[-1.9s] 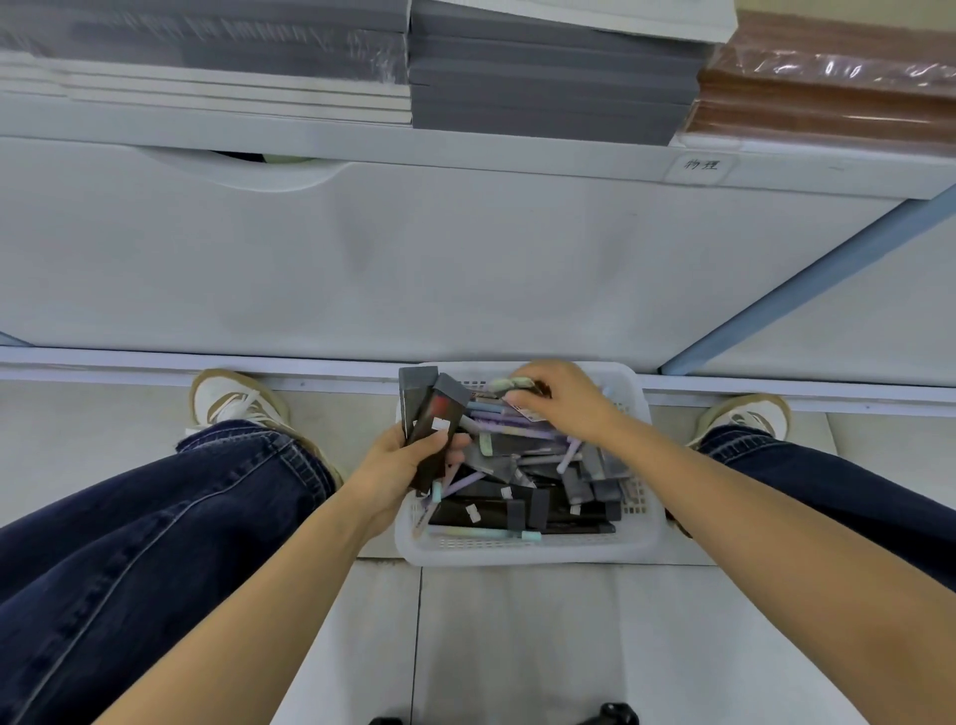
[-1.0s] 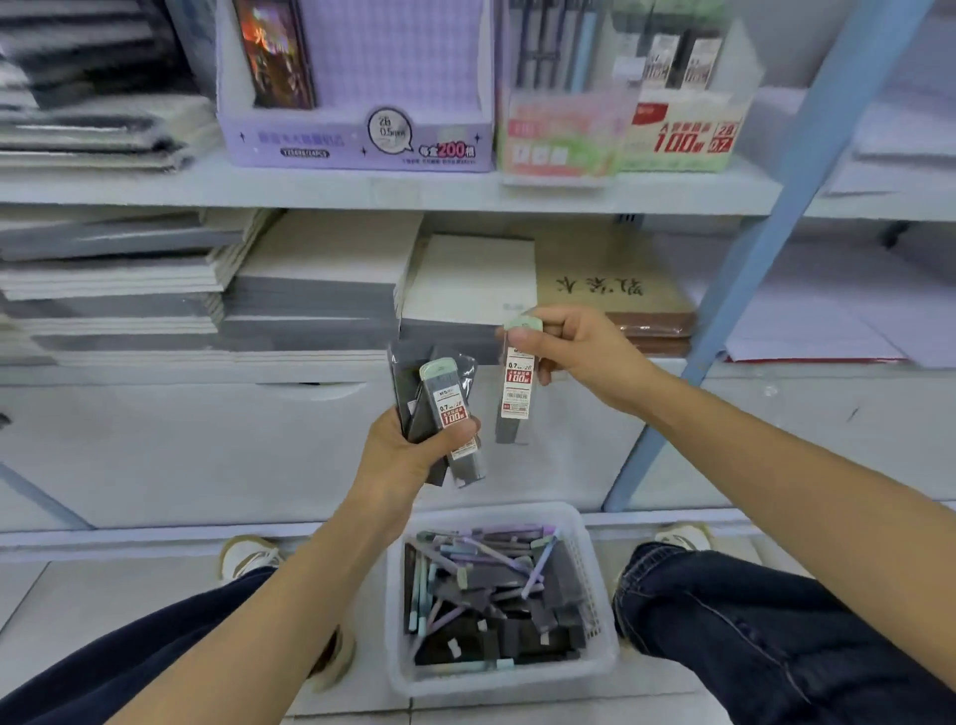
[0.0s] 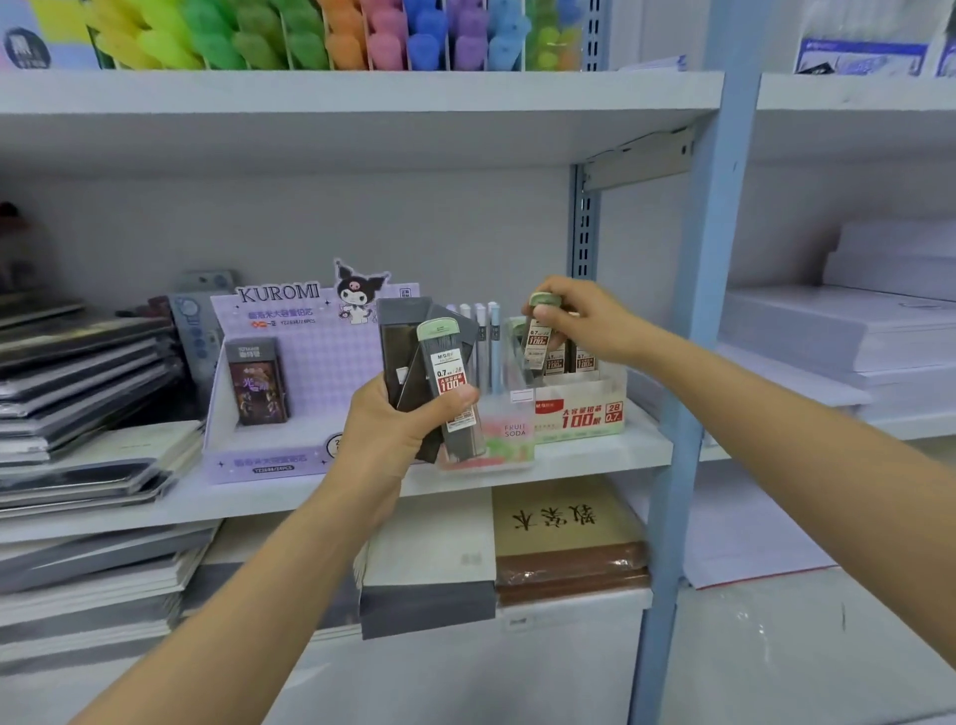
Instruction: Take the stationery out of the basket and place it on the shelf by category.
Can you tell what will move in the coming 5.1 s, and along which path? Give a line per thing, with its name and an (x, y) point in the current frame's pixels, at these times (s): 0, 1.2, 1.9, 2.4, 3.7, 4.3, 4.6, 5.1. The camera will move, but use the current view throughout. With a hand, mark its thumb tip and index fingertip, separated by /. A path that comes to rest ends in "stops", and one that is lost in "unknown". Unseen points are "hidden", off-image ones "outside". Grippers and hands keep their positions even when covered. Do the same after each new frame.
green-capped pencil lead case: (450, 387) (569, 308) (537, 344) hidden (536, 367) stops
dark lead box with purple artwork: (418, 383) (450, 373) (451, 383) (450, 387) (276, 373) (241, 389) (230, 393) (224, 399)
dark lead box with orange artwork: (399, 353) (410, 350) (409, 358) (407, 361) (235, 412) (194, 433) stops
left hand: (475, 393)/(461, 373) (463, 362)/(471, 365) (459, 380)/(461, 362) (459, 388)/(461, 370) (194, 449)/(220, 445) (164, 443)/(189, 438) stops
right hand: (535, 310)/(528, 314) (574, 264)/(566, 257) (533, 316)/(536, 303) (501, 297)/(492, 287) (285, 338)/(276, 328) (233, 356)/(226, 339) (229, 362)/(210, 338) (215, 360)/(221, 346)

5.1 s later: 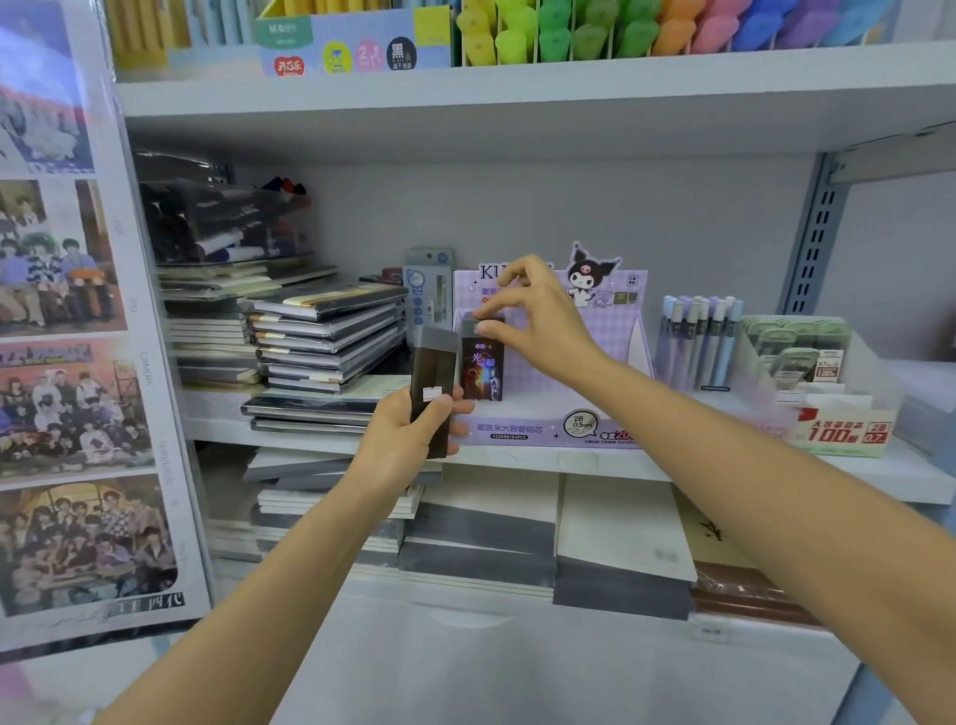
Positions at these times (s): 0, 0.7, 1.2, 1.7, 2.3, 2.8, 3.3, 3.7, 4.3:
dark lead box with orange artwork: (433, 389) (519, 325) (498, 359) (483, 363) stops
left hand: (444, 392)/(461, 390) (477, 436)/(468, 380) (463, 475)/(479, 418) (473, 473)/(483, 411) outside outside outside outside outside
right hand: (477, 324)/(479, 313) (532, 306)/(536, 271) (501, 336)/(494, 321) (486, 344)/(476, 318) outside outside outside outside outside

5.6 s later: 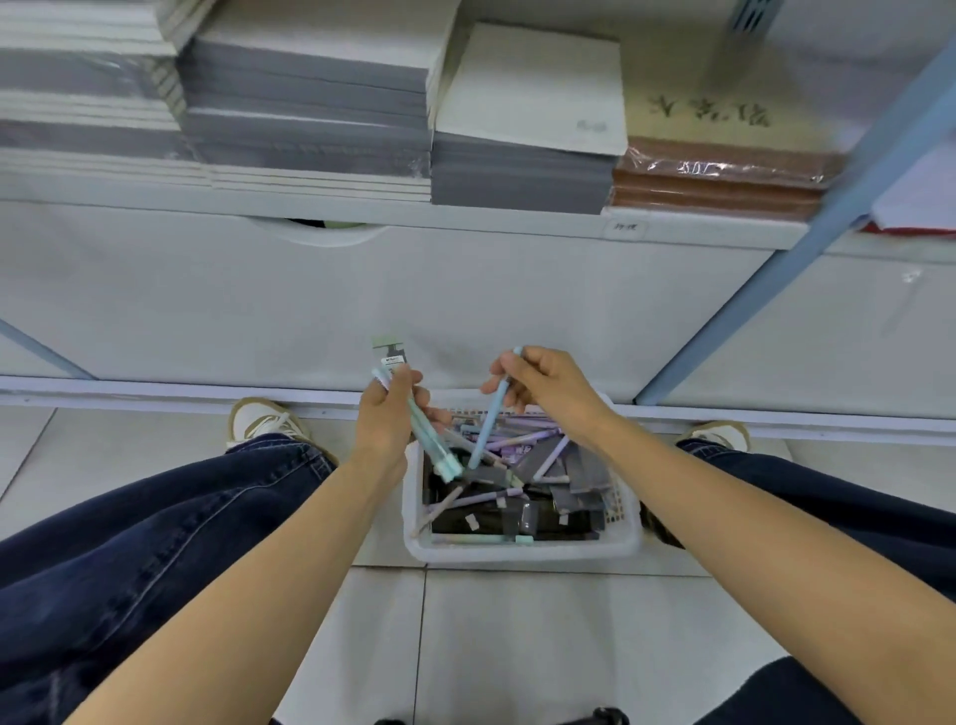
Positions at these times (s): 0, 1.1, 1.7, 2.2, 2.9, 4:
green-capped pencil lead case: (394, 371) outside outside outside hidden hidden
mint green pen: (435, 437) outside outside hidden hidden hidden
mint green pen: (418, 429) outside outside outside outside outside
left hand: (407, 368)/(421, 382) outside outside outside unknown

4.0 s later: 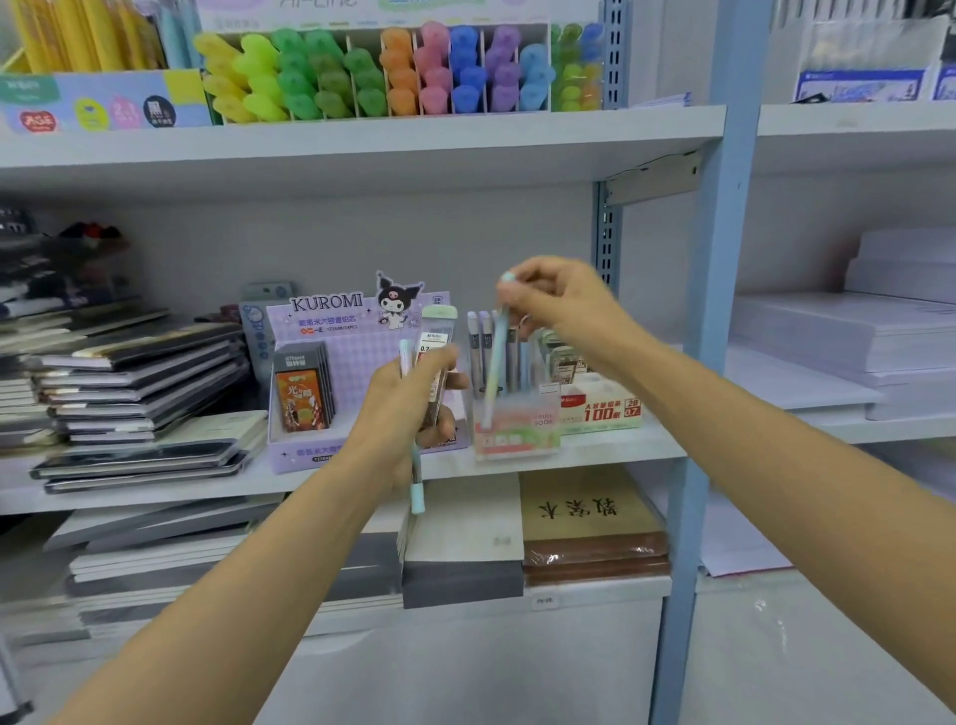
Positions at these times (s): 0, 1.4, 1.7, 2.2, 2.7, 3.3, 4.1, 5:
green-capped pencil lead case: (433, 356) (428, 375) (432, 374) (421, 370) (390, 343) (438, 358) (448, 368) (588, 319)
mint green pen: (496, 351) (513, 350) (509, 354) (514, 350) (520, 344) stops
mint green pen: (412, 428) (408, 458) (410, 459) (465, 375) (467, 380) (540, 310) (523, 354) (527, 346)
left hand: (447, 346)/(454, 370) (456, 384)/(449, 388) (461, 384)/(452, 388) (468, 393)/(449, 374) (446, 357)/(424, 348) (453, 367)/(459, 364) (458, 388)/(449, 373) (534, 430)/(533, 373)
right hand: (502, 290)/(500, 291) (507, 316)/(517, 308) (506, 312)/(512, 303) (500, 322)/(500, 331) (491, 395)/(484, 396) (552, 275)/(551, 272) (522, 316)/(522, 307) (609, 290)/(602, 287)

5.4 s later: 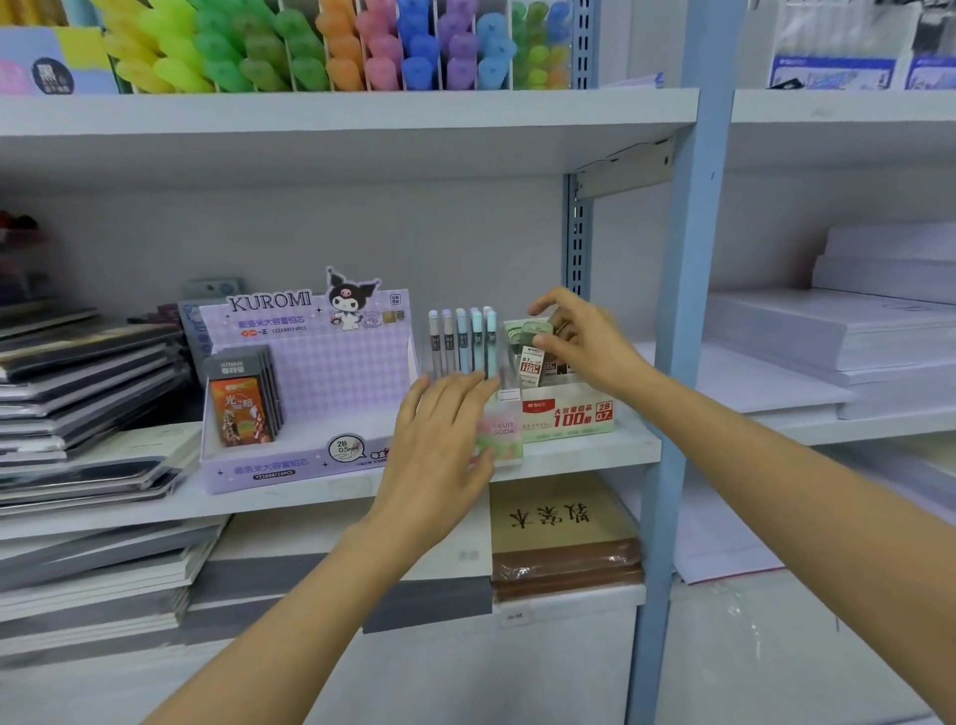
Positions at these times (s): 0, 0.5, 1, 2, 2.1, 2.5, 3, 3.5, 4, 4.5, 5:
left hand: (489, 446)/(494, 381) (460, 481)/(470, 420) outside outside outside outside outside outside outside outside outside
right hand: (534, 336)/(531, 320) (546, 355)/(538, 341) outside outside outside outside outside outside outside outside outside

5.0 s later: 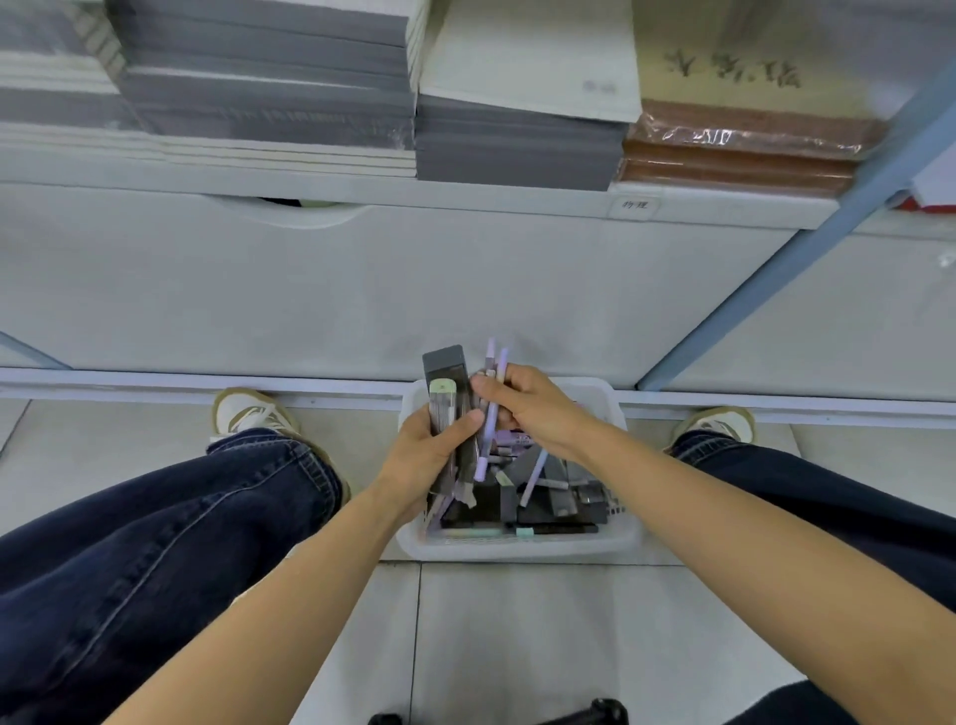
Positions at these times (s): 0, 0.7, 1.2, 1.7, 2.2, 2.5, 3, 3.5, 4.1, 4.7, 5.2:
green-capped pencil lead case: (442, 422) (396, 325) (179, 73) hidden hidden hidden hidden hidden hidden hidden hidden
dark lead box with gray cap: (453, 392) (419, 297) (268, 66) hidden hidden hidden hidden hidden hidden hidden hidden
lavender pen: (491, 416) (539, 267) (486, 135) hidden hidden hidden hidden hidden hidden hidden hidden
lavender pen: (488, 371) (450, 286) outside hidden hidden hidden hidden hidden hidden hidden hidden
pale gray pen: hidden (449, 366) (350, 168) hidden hidden hidden hidden hidden hidden hidden hidden
left hand: (478, 411)/(484, 406) (451, 314)/(458, 333) (325, 71)/(345, 80) unknown
right hand: (476, 379)/(479, 397) (540, 218)/(538, 230) (524, 167)/(493, 137) unknown

